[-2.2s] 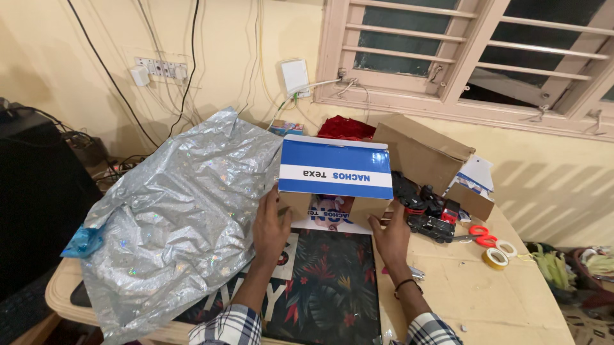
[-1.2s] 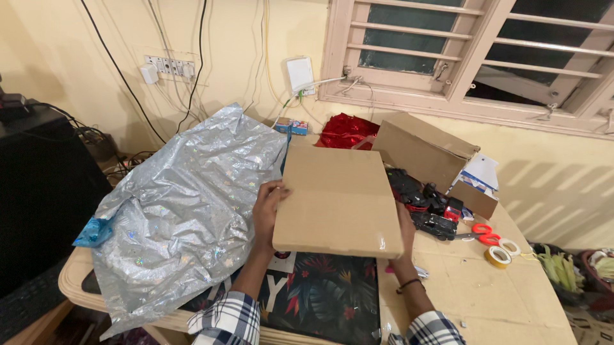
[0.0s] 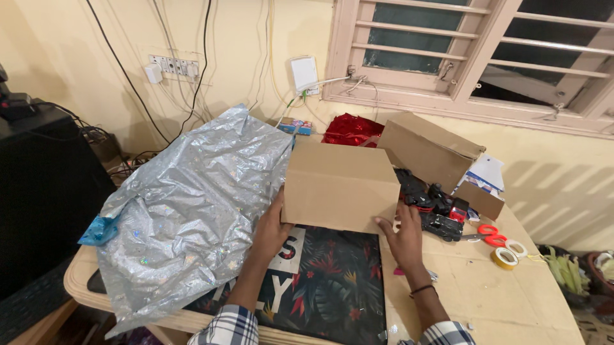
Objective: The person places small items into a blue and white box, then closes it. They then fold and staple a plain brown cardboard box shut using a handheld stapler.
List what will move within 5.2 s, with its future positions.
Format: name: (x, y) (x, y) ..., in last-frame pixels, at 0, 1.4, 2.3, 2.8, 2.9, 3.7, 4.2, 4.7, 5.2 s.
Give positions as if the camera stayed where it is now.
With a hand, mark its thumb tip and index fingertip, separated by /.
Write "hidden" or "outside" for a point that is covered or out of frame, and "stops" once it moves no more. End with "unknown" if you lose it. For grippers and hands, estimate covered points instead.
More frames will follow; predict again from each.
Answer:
brown cardboard box with blue and white printed inside: (341, 188) (328, 183) stops
small pink and metal stapler: (413, 273) (413, 273) (413, 273) (413, 273) (413, 273) (413, 273) (413, 273) (413, 273) (413, 249)
left hand: (294, 218)/(283, 183) (280, 172)/(271, 151) (274, 172)/(277, 159) (277, 177)/(278, 166) (276, 176)/(278, 167) (298, 179)/(297, 169) (350, 184)/(351, 169) (350, 180)/(351, 169) (352, 185)/(344, 166)
right hand: (376, 221)/(391, 208) (375, 186)/(379, 169) (386, 174)/(389, 165) (385, 179)/(387, 171) (380, 190)/(385, 171) (382, 185)/(384, 179) (379, 185)/(384, 178) (410, 270)/(414, 242) (404, 255)/(407, 244)

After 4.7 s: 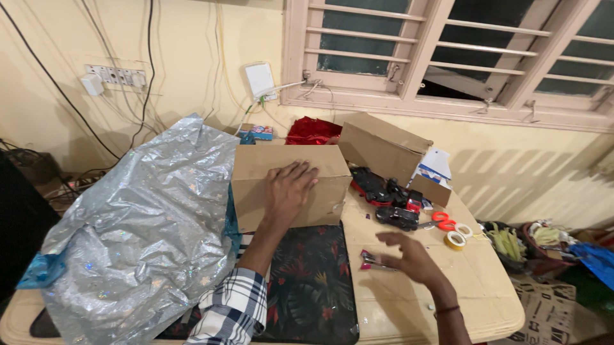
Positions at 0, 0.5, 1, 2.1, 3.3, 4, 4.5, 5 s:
small pink and metal stapler: (374, 261) (374, 239) (371, 196) (365, 188) (343, 193) (339, 194) (332, 197) (265, 192)
left hand: (315, 181)/(314, 170) (317, 185)/(308, 167) (317, 185)/(307, 167) (316, 184)/(315, 170) (261, 177)/(257, 165) (252, 187)/(247, 170) (256, 192)/(250, 176) (245, 191)/(247, 173)
right hand: (378, 260)/(379, 233) (372, 247)/(374, 236) (368, 202)/(367, 196) (358, 192)/(356, 193) (338, 203)/(341, 192) (338, 202)/(343, 191) (333, 205)/(339, 193) (271, 206)/(269, 188)

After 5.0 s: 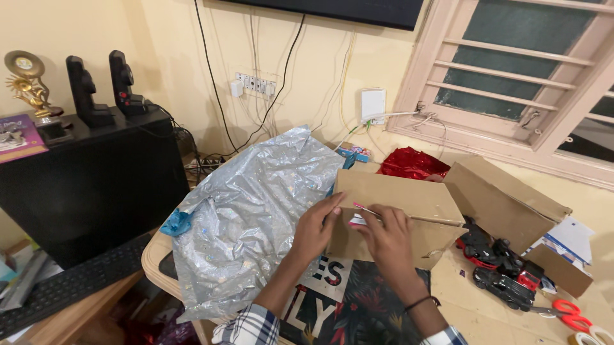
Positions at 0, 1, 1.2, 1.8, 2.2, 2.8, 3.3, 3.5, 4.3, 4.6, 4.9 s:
small pink and metal stapler: (363, 216) (344, 210) (343, 209) (353, 212) (347, 209) (357, 213) (369, 218) (387, 231) (424, 263) (449, 259) (492, 253)
left hand: (338, 208)/(344, 192) (337, 210)/(339, 193) (337, 212)/(339, 194) (343, 219)/(340, 195) (344, 218)/(340, 196) (348, 225)/(342, 195) (348, 205)/(345, 190) (376, 223)/(379, 212) (395, 251)/(384, 242) (407, 262)/(392, 254) (425, 254)/(420, 237)
right hand: (359, 229)/(362, 212) (344, 225)/(348, 209) (345, 223)/(348, 207) (348, 222)/(353, 207) (346, 221)/(350, 207) (358, 230)/(356, 209) (374, 230)/(377, 218) (392, 233)/(381, 229) (456, 256)/(441, 247) (473, 253)/(457, 242) (492, 256)/(482, 240)

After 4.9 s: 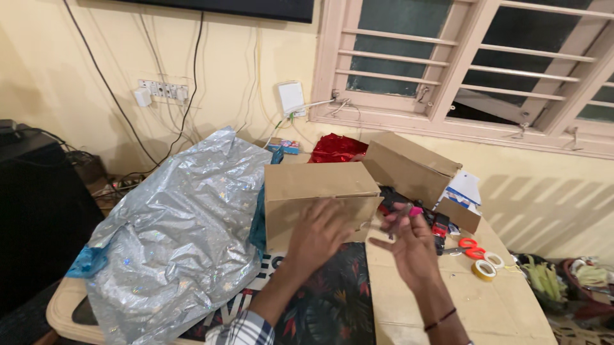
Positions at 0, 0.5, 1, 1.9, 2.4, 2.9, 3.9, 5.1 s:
small pink and metal stapler: (404, 216) (401, 206) (381, 198) (365, 205) (360, 203) (364, 205) (394, 215) (376, 224)
left hand: (351, 231)/(345, 217) (358, 202)/(356, 194) (356, 203)/(356, 194) (365, 217)/(355, 186) (361, 208)/(354, 193) (363, 206)/(353, 199) (352, 205)/(351, 201) (372, 207)/(370, 203)
right hand: (404, 219)/(395, 207) (385, 220)/(382, 205) (375, 211)/(369, 201) (373, 211)/(365, 194) (374, 208)/(362, 194) (377, 209)/(363, 197) (394, 226)/(393, 213) (373, 228)/(384, 222)

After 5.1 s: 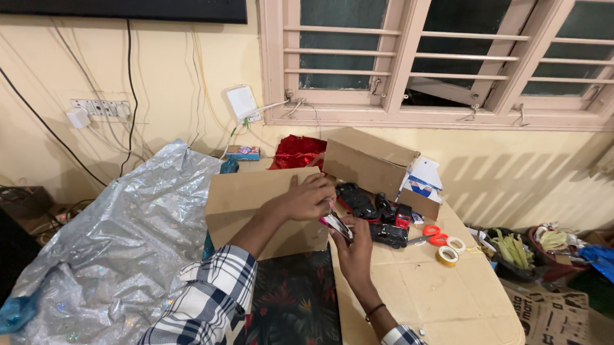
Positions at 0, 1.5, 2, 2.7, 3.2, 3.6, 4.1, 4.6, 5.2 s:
small pink and metal stapler: (337, 224) (331, 216) (331, 216) (353, 234) (354, 241) (354, 243) (351, 241) (341, 233) (337, 230)
left hand: (331, 208)/(329, 204) (324, 224)/(329, 205) (321, 215)/(325, 205) (323, 217)/(334, 204) (331, 208)/(334, 200) (323, 215)/(341, 211) (326, 210)/(331, 209) (335, 218)/(340, 213) (326, 231)/(338, 213)
right hand: (333, 230)/(344, 222) (327, 220)/(333, 212) (328, 217)/(334, 212) (351, 241)/(355, 228) (353, 245)/(356, 235) (351, 248)/(357, 235) (351, 247)/(354, 239) (335, 233)/(341, 227) (332, 230)/(339, 223)

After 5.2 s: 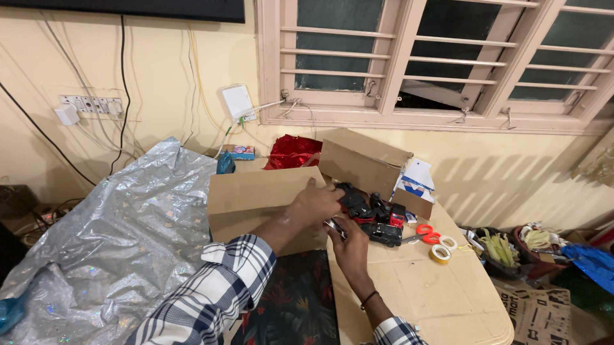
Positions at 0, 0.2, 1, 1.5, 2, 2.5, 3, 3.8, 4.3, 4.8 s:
brown cardboard box with blue and white printed inside: (268, 212) (269, 213) (270, 214) (275, 210) (277, 212) (277, 216) (282, 211) (294, 219) (300, 216) (300, 212)
small pink and metal stapler: (334, 228) (336, 228) (370, 237) (350, 244) (333, 239) (281, 219) (291, 221) (313, 225) (375, 240) (360, 240)
left hand: (322, 229)/(334, 211) (328, 218)/(330, 214) (332, 214)/(349, 189) (218, 213)/(207, 193) (225, 229)/(212, 209) (227, 234)/(204, 210) (243, 220)/(239, 214) (260, 223)/(259, 220) (257, 231)/(224, 208) (226, 237)/(245, 225)
right hand: (328, 228)/(335, 220) (330, 227)/(335, 220) (364, 242)/(365, 232) (338, 249)/(341, 240) (320, 237)/(324, 234) (277, 223)/(276, 203) (293, 226)/(287, 214) (308, 225)/(307, 215) (361, 235)/(368, 225) (346, 240)/(348, 240)

